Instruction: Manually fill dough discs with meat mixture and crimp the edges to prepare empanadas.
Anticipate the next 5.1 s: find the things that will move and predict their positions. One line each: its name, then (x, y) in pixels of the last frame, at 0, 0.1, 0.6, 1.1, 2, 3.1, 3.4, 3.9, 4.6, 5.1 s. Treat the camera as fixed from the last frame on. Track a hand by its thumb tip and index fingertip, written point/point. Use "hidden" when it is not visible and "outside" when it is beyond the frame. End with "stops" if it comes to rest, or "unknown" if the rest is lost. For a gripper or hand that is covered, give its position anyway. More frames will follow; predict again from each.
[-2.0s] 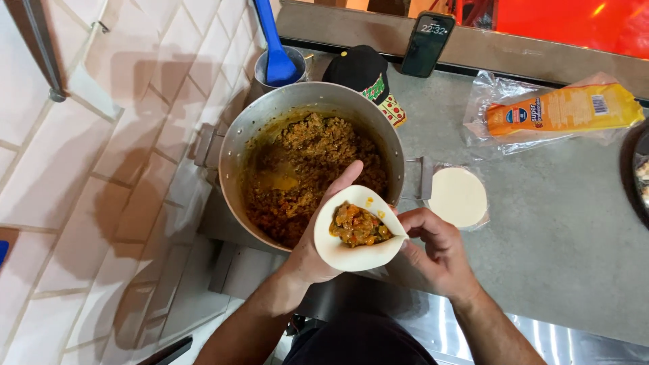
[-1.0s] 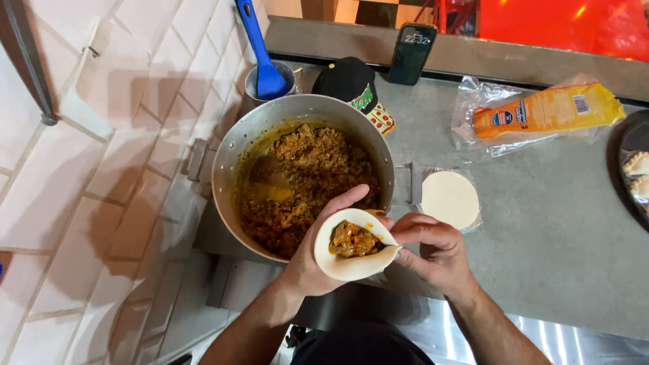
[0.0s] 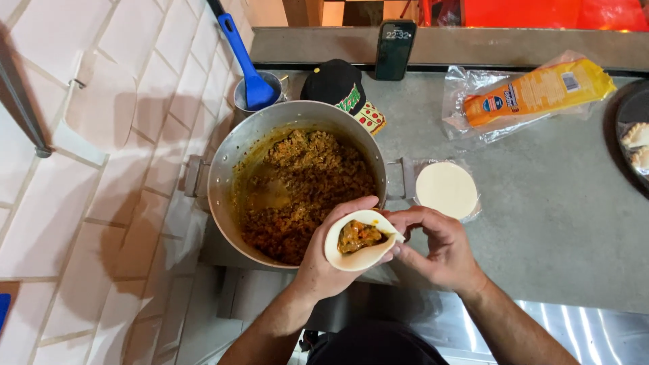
meat-filled dough disc (empanada): (361, 240) (361, 242) (357, 241) (301, 213) (293, 217) (314, 208) (321, 212) (325, 201) (303, 203) (279, 200)
left hand: (391, 261)/(372, 203) (390, 259)/(374, 206) (384, 251)/(371, 207) (324, 221)/(308, 194) (312, 211)/(305, 201) (304, 194)/(304, 183) (291, 198)/(295, 187) (291, 202)/(290, 182) (290, 206)/(304, 176) (259, 192)/(284, 174)
right hand: (394, 248)/(391, 225) (395, 245)/(391, 225) (392, 242)/(386, 221) (337, 221)/(329, 198) (330, 210)/(325, 203) (328, 197)/(319, 195) (333, 197)/(322, 195) (346, 186)/(334, 184) (308, 204)/(302, 187) (328, 245)/(301, 241)

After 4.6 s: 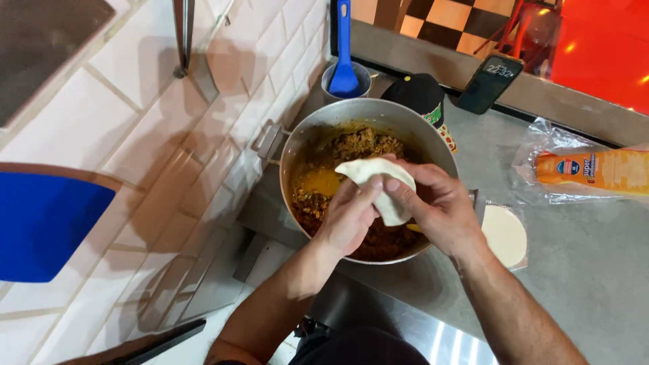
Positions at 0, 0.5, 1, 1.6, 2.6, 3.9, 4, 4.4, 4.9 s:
meat-filled dough disc (empanada): (385, 186) (362, 174) (366, 166) (368, 175) (373, 182) (384, 193) (379, 195) stops
left hand: (376, 183)/(391, 159) (347, 160)/(370, 152) (353, 166)/(359, 148) (352, 164)/(367, 151) (363, 171)/(377, 161) (387, 192)/(389, 178) (386, 195)/(388, 181) (377, 190)/(389, 184) (391, 205)/(387, 177)
right hand: (393, 188)/(389, 169) (395, 234)/(376, 220) (387, 202)/(399, 196) (400, 226)/(392, 213) (401, 231)/(396, 216) (393, 220)/(411, 215) (388, 223)/(403, 211) (407, 239)/(398, 221) (393, 231)/(410, 223)

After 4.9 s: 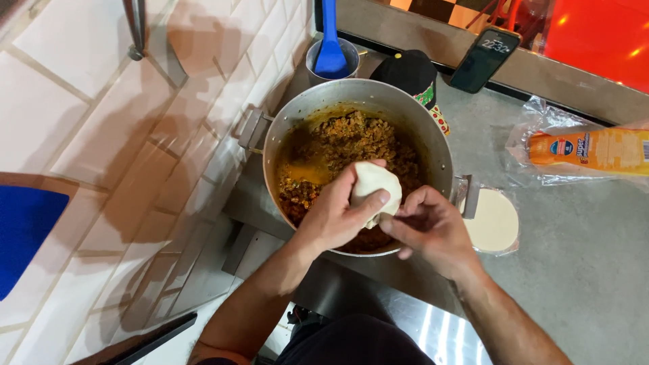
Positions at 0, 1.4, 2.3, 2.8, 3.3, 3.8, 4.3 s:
meat-filled dough disc (empanada): (376, 191) (374, 197) (374, 210) (373, 209) (376, 215) (371, 216) (370, 227)
left hand: (387, 197)/(382, 168) (378, 196)/(390, 181) (380, 200)/(392, 193) (383, 209)/(385, 194) (384, 219)/(392, 208) (375, 221)/(376, 199) (374, 225)/(391, 207)
right hand: (388, 223)/(405, 215) (407, 233)/(395, 214) (409, 236)/(395, 220) (396, 232)/(404, 204) (403, 239)/(397, 220) (410, 241)/(412, 205) (418, 241)/(390, 224)

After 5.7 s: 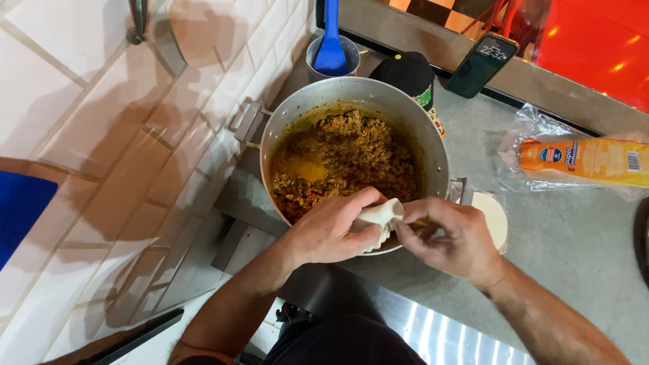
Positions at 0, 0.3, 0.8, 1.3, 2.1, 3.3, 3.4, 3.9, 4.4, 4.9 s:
meat-filled dough disc (empanada): (377, 222) (377, 223) (376, 237) (379, 246) (384, 241) (469, 299) (483, 327) outside outside outside
left hand: (382, 236)/(385, 211) (372, 234)/(373, 212) (380, 245)/(387, 229) (384, 250)/(389, 237) (388, 247)/(386, 231) (489, 332)/(498, 297) (512, 351)/(526, 325) outside (452, 184)/(429, 169) (437, 185)/(436, 180)
right hand: (401, 233)/(406, 219) (396, 229)/(399, 196) (409, 238)/(402, 224) (425, 241)/(404, 224) (415, 211)/(406, 224) (434, 312)/(446, 274) (458, 334)/(469, 291) outside outside outside

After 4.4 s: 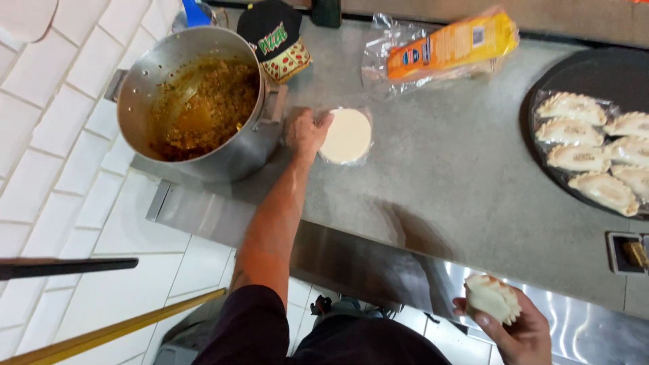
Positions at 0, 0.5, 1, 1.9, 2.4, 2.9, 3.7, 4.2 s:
meat-filled dough disc (empanada): (492, 298) (472, 271) (441, 249) (444, 262) (448, 272) (445, 272) (433, 279) (442, 278)
clear plastic separator sheet: (345, 136) (345, 136) (345, 136) (345, 136) (345, 136) (345, 136) (345, 136) (327, 134)
left hand: (332, 113)/(308, 105) (316, 117)/(315, 112) (329, 114)/(319, 105) (322, 112)/(320, 109) (354, 115)/(351, 111) (342, 114)/(342, 114) (323, 168)/(322, 166) (320, 128)/(319, 126)
right hand: (481, 315)/(484, 284) (459, 288)/(466, 256) (431, 268)/(438, 237) (434, 280)/(440, 247) (437, 290)/(445, 257) (435, 292)/(439, 258) (421, 298)/(428, 263) (429, 292)/(439, 254)

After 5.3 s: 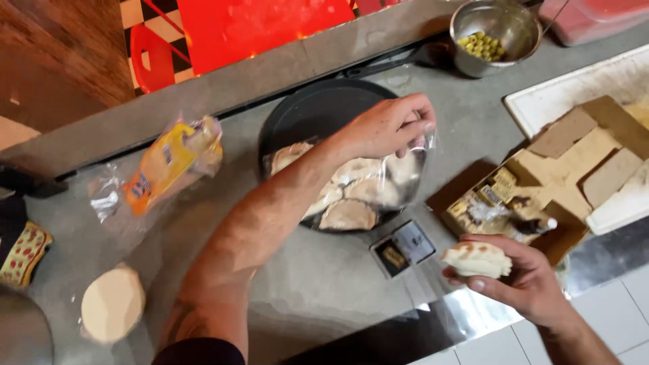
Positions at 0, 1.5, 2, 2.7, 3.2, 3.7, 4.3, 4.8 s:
meat-filled dough disc (empanada): (477, 260) (416, 59) (426, 30) (387, 95) (383, 105) (388, 84) stops
clear plastic separator sheet: (404, 165) (377, 80) (387, 58) (379, 84) (379, 86) (367, 86) (366, 85) (386, 87)
left hand: (429, 129)/(424, 129) (368, 78)/(364, 78) (383, 70)/(390, 65) (378, 104)/(376, 100) (373, 104)/(373, 102) (365, 95)/(362, 96) (364, 90)/(362, 91) (382, 92)/(381, 96)
right hand: (474, 284)/(465, 239) (416, 80)/(408, 64) (433, 57)/(421, 37) (387, 110)/(375, 97) (379, 112)/(383, 105) (420, 98)/(415, 81) (462, 210)/(465, 202) (386, 246)/(388, 234)

